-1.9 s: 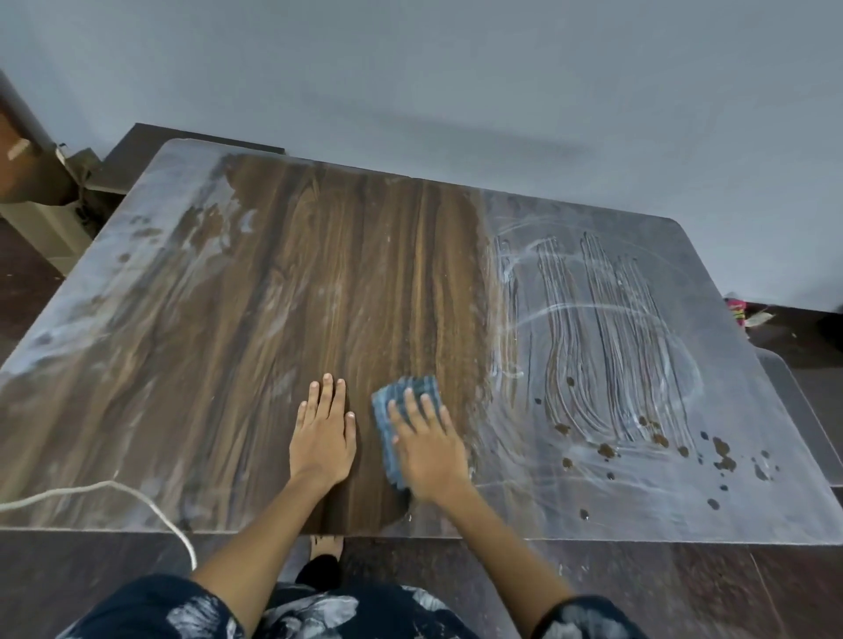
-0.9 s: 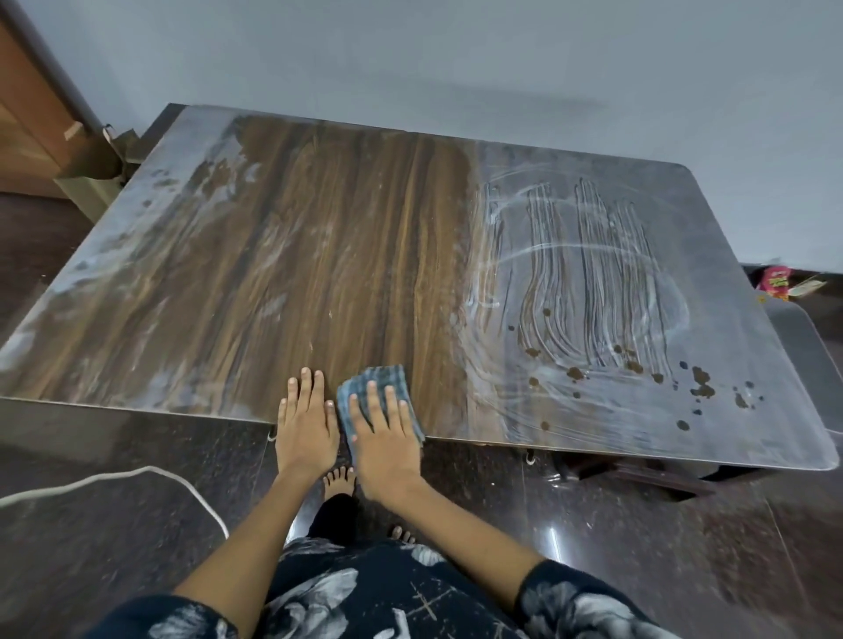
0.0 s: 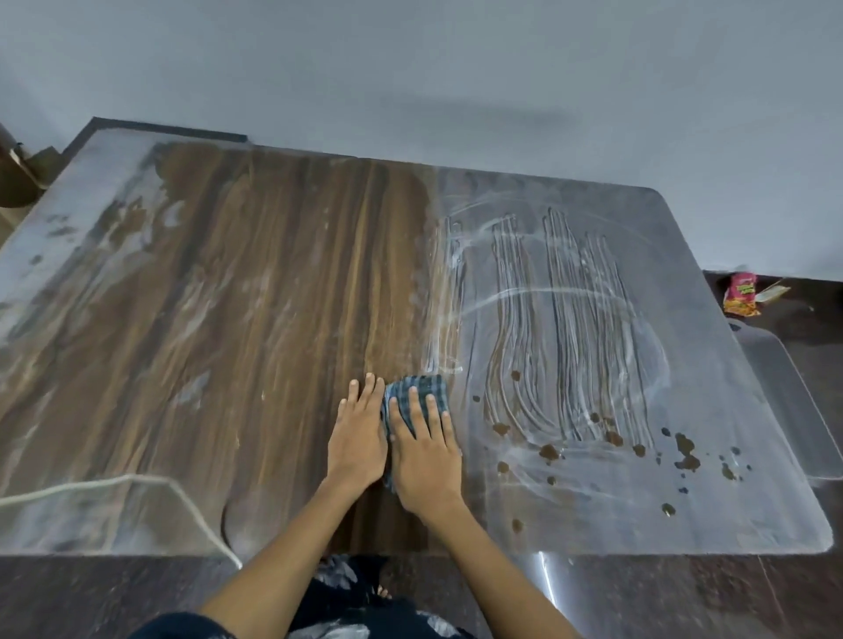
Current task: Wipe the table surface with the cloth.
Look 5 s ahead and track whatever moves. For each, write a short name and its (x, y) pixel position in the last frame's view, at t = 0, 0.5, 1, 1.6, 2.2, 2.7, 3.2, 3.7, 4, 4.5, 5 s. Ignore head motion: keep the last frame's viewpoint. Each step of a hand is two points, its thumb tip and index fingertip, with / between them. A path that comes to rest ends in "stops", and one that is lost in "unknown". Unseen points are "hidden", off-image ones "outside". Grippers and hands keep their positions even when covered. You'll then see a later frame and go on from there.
blue checkered cloth: (415, 418) (433, 295) (430, 197) (432, 193) (422, 191) (440, 171) (432, 205) (467, 236) (475, 218) (444, 240) (456, 263)
left hand: (377, 408)/(373, 369) (406, 294)/(397, 260) (403, 216)/(399, 196) (405, 220)/(398, 205) (402, 228)/(396, 212) (402, 214)/(394, 204) (401, 217)/(392, 199) (400, 216)/(393, 202) (401, 217)/(394, 203) (401, 238)/(396, 223) (400, 258)/(396, 243)
right hand: (393, 448)/(394, 423) (415, 304)/(416, 292) (419, 196)/(420, 178) (411, 193)/(428, 167) (388, 198)/(411, 169) (426, 164)/(433, 149) (417, 207)/(419, 188) (450, 232)/(466, 216) (460, 214)/(470, 197) (432, 238)/(435, 217) (444, 261)/(446, 238)

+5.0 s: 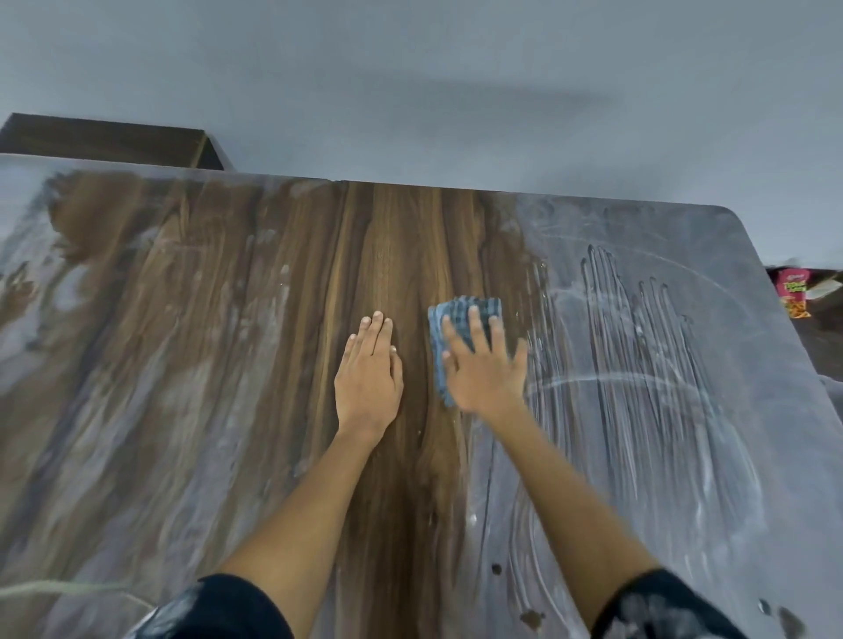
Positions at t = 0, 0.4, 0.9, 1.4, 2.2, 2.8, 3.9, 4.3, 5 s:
blue checkered cloth: (466, 348) (464, 372) (449, 395) (432, 461) (482, 475) (472, 524) outside outside outside
left hand: (387, 345)/(382, 317) (385, 378)/(380, 344) (378, 404)/(375, 369) (370, 441)/(366, 401) (364, 483)/(358, 437) (361, 494)/(355, 447) (339, 629)/(330, 570) outside outside
right hand: (450, 346)/(451, 309) (451, 373)/(452, 331) (428, 399)/(434, 356) (412, 473)/(420, 427) (462, 477)/(469, 427) (452, 531)/(456, 476) outside/(405, 627) outside outside

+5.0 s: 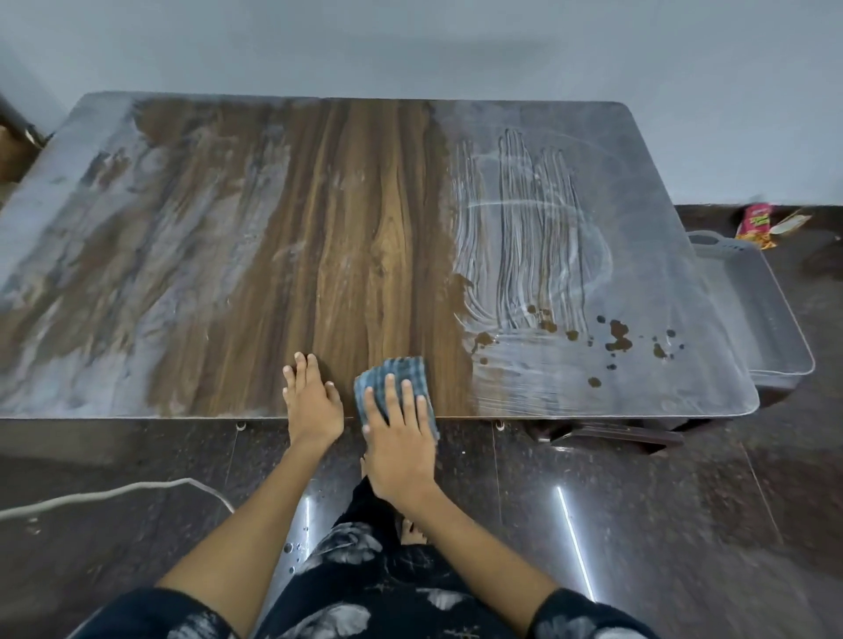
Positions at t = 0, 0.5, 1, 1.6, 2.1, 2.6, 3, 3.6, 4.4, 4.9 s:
blue checkered cloth: (394, 401) (423, 322) (443, 275) (449, 181) (447, 126) (456, 110) (444, 113) (482, 121) (472, 143) (484, 161)
left hand: (324, 381)/(305, 354) (390, 320)/(384, 289) (406, 260)/(401, 235) (422, 180)/(415, 158) (422, 135)/(418, 114) (420, 131)/(419, 116) (419, 132)/(417, 116) (418, 130)/(417, 118) (418, 130)/(416, 119) (419, 140)/(416, 132)
right hand: (364, 435)/(372, 397) (403, 343)/(406, 330) (427, 283)/(429, 274) (434, 182)/(435, 165) (434, 125)/(435, 109) (443, 106)/(451, 91) (436, 110)/(434, 95) (468, 118)/(481, 102) (455, 138)/(464, 120) (468, 156)/(482, 136)

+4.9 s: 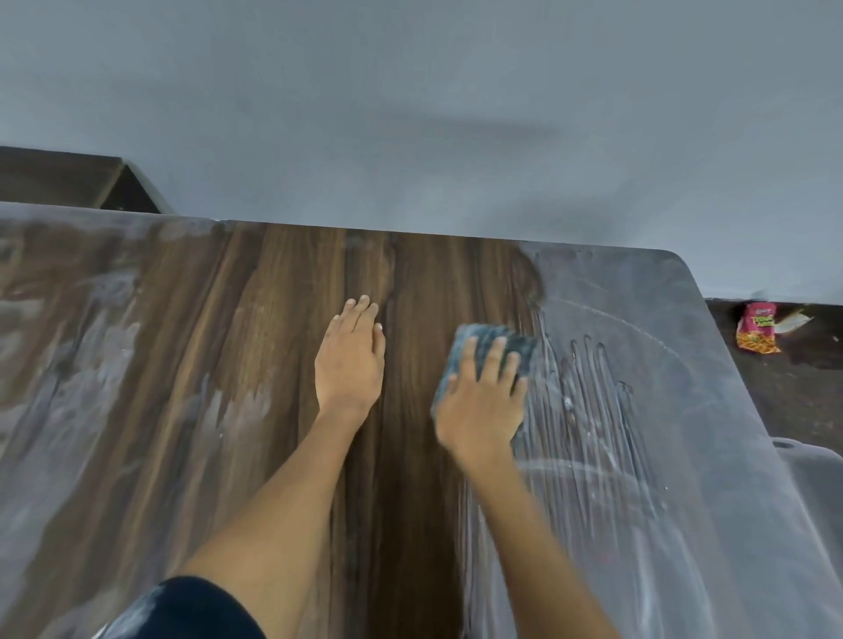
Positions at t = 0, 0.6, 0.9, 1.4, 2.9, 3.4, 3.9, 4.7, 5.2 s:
blue checkered cloth: (483, 375) (441, 431) (514, 363) (472, 439) (539, 596) outside outside outside outside
left hand: (374, 323)/(370, 301) (369, 383)/(364, 355) (365, 408)/(361, 377) (364, 437)/(358, 403) (346, 563)/(338, 513) (344, 636)/(333, 576) outside outside outside
right hand: (457, 366)/(480, 327) (410, 436)/(418, 385) (488, 360)/(505, 324) (451, 437)/(458, 387) (498, 612)/(509, 544) (529, 636)/(548, 565) outside/(531, 621) outside outside

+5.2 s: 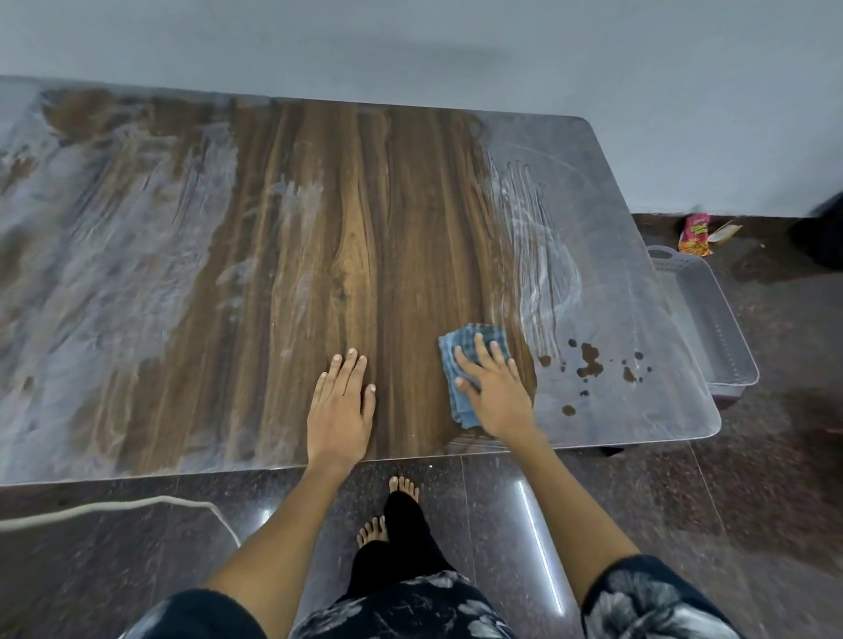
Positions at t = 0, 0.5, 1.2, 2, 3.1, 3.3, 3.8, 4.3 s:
blue checkered cloth: (476, 373) (419, 429) (473, 407) (498, 213) (476, 132) (524, 133) (522, 128) (517, 156)
left hand: (366, 384)/(359, 357) (365, 391)/(356, 363) (436, 386)/(434, 350) (468, 213)/(459, 190) (460, 156)/(445, 144) (461, 154)/(445, 145) (454, 159)/(443, 147) (447, 174)/(444, 156)
right hand: (459, 373)/(457, 343) (401, 438)/(394, 413) (456, 416)/(449, 379) (485, 207)/(480, 194) (468, 127)/(466, 110) (511, 129)/(519, 113) (509, 134)/(517, 108) (509, 154)/(513, 132)

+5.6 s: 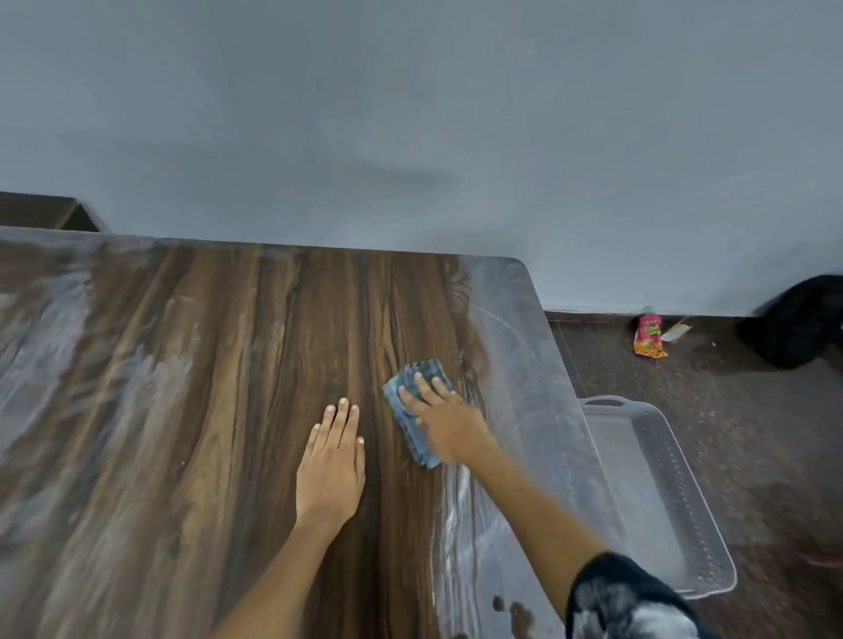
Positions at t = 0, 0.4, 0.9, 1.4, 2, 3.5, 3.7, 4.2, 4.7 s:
blue checkered cloth: (423, 411) (418, 447) (481, 412) (494, 464) (483, 530) (476, 563) (514, 620) outside outside
left hand: (359, 434)/(347, 406) (355, 450)/(345, 423) (352, 467)/(343, 435) (348, 513)/(338, 454) (338, 558)/(331, 487) (345, 576)/(330, 523) (354, 608)/(330, 544) outside/(338, 621) outside
right hand: (422, 412)/(406, 378) (403, 462)/(402, 403) (460, 424)/(480, 374) (485, 479)/(481, 421) (473, 545)/(461, 478) (470, 567)/(454, 522) (501, 631)/(493, 564) outside/(487, 608) outside

